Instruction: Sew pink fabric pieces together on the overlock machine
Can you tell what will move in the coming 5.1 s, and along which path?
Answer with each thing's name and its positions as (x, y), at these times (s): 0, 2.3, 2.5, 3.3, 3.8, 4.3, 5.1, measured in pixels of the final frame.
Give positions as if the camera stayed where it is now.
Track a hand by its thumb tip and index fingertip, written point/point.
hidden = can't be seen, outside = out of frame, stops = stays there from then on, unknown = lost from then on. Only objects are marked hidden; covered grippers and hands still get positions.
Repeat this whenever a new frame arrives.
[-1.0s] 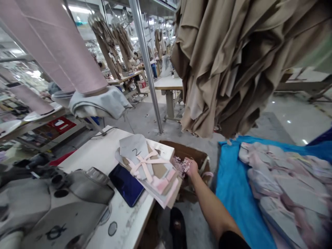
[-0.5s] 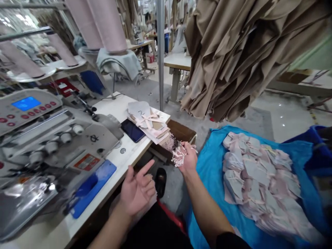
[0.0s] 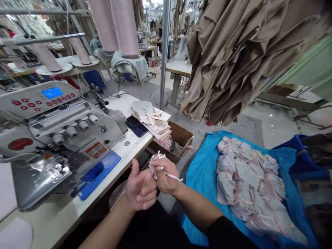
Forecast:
tapered pink fabric piece: hidden outside outside outside outside outside (39, 198)
rounded pink fabric piece: hidden outside outside outside outside outside (50, 192)
left hand: (137, 161)/(159, 171) outside/(4, 201) outside outside outside outside (30, 182)/(37, 179)

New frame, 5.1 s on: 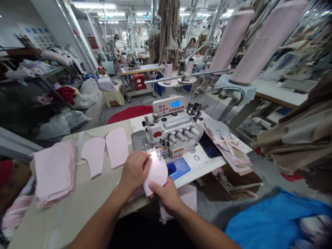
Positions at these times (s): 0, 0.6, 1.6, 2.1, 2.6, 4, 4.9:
tapered pink fabric piece: (155, 174) (155, 171) (146, 167) (149, 173) (149, 173) (145, 149) (141, 135)
rounded pink fabric piece: (157, 173) (157, 170) (151, 168) (152, 170) (152, 172) (148, 150) (142, 136)
small metal thread snips: hidden hidden hidden hidden hidden (153, 176) (141, 159)
left hand: (150, 159)/(151, 158) (150, 159)/(153, 157) (139, 171)/(140, 170) (163, 185)/(160, 172) (162, 192)/(159, 183) (158, 173)/(161, 170) (152, 155)/(151, 154)
right hand: (149, 183)/(149, 184) (147, 180)/(147, 182) (164, 169)/(164, 175) (164, 180)/(166, 182) (165, 192)/(170, 194) (162, 172)/(160, 176) (163, 166)/(166, 176)

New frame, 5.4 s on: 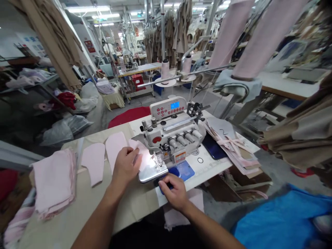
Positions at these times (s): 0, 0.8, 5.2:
tapered pink fabric piece: (140, 151) (172, 200) hidden
rounded pink fabric piece: (142, 151) (176, 194) (191, 201)
left hand: (140, 155)/(140, 150) (188, 242)/(189, 226) unknown
right hand: (161, 182)/(164, 189) (173, 180)/(171, 178) (191, 196)/(188, 196)

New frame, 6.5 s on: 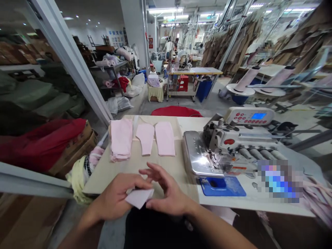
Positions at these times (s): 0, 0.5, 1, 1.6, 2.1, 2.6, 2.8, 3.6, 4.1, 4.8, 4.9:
tapered pink fabric piece: (139, 198) (145, 170) (152, 181) (159, 180) (159, 180) (159, 180) (159, 180) (152, 186) (205, 178) (215, 182) (212, 178)
rounded pink fabric piece: (165, 138) (165, 138) (165, 138) (165, 136) (145, 212) (146, 182) (149, 182) (156, 184) (200, 175) (208, 181) (205, 177)
left hand: (141, 195)/(150, 188) (129, 163)/(134, 156) (127, 180)/(135, 178) (170, 148)/(169, 148) (142, 208)/(143, 204) (125, 176)/(126, 175) (127, 177)/(131, 171) (172, 165)/(166, 164) (205, 154)/(205, 156) (214, 167)/(217, 166) (209, 164)/(215, 163)
right hand: (147, 211)/(149, 164) (162, 170)/(161, 171) (169, 198)/(171, 194) (178, 195)/(178, 196) (171, 211)/(161, 206) (171, 176)/(171, 167) (171, 174)/(172, 165) (173, 181)/(174, 168) (219, 181)/(214, 183) (204, 183)/(201, 179) (203, 181)/(200, 181)

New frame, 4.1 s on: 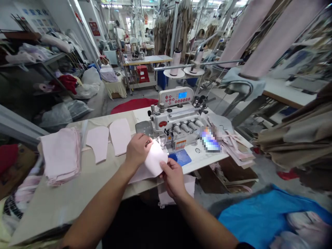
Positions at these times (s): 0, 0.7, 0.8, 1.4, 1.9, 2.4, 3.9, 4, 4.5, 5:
tapered pink fabric piece: (150, 163) (160, 163) (158, 160) (155, 156) (152, 160) (152, 158) (145, 132) (144, 137) (166, 180) (177, 198)
rounded pink fabric piece: (154, 160) (163, 160) (161, 158) (159, 159) (157, 159) (158, 157) (148, 133) (148, 139) (168, 178) (181, 195)
left hand: (150, 141)/(151, 143) (156, 150)/(159, 148) (154, 148)/(158, 146) (161, 156)/(165, 157) (160, 165)/(157, 157) (167, 173)/(163, 164) (146, 136)/(147, 133) (144, 141)/(144, 135) (181, 224)/(186, 223) (170, 204)/(172, 198)
right hand: (161, 161)/(161, 163) (150, 168)/(151, 165) (150, 166)/(150, 167) (165, 160)/(163, 161) (167, 162)/(167, 165) (167, 170)/(168, 171) (165, 161)/(168, 169) (164, 162)/(167, 170) (171, 156)/(166, 163) (192, 185)/(189, 178)

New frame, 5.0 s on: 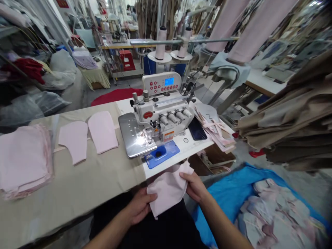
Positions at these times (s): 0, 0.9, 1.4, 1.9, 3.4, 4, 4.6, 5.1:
rounded pink fabric piece: (170, 188) hidden hidden hidden (173, 175) stops
tapered pink fabric piece: (74, 140) (74, 140) (74, 140) (81, 179) (72, 193) (72, 193) (72, 193) outside
rounded pink fabric piece: (103, 131) (103, 131) (103, 131) (103, 131) (101, 131) (83, 210) (92, 189) (96, 192)

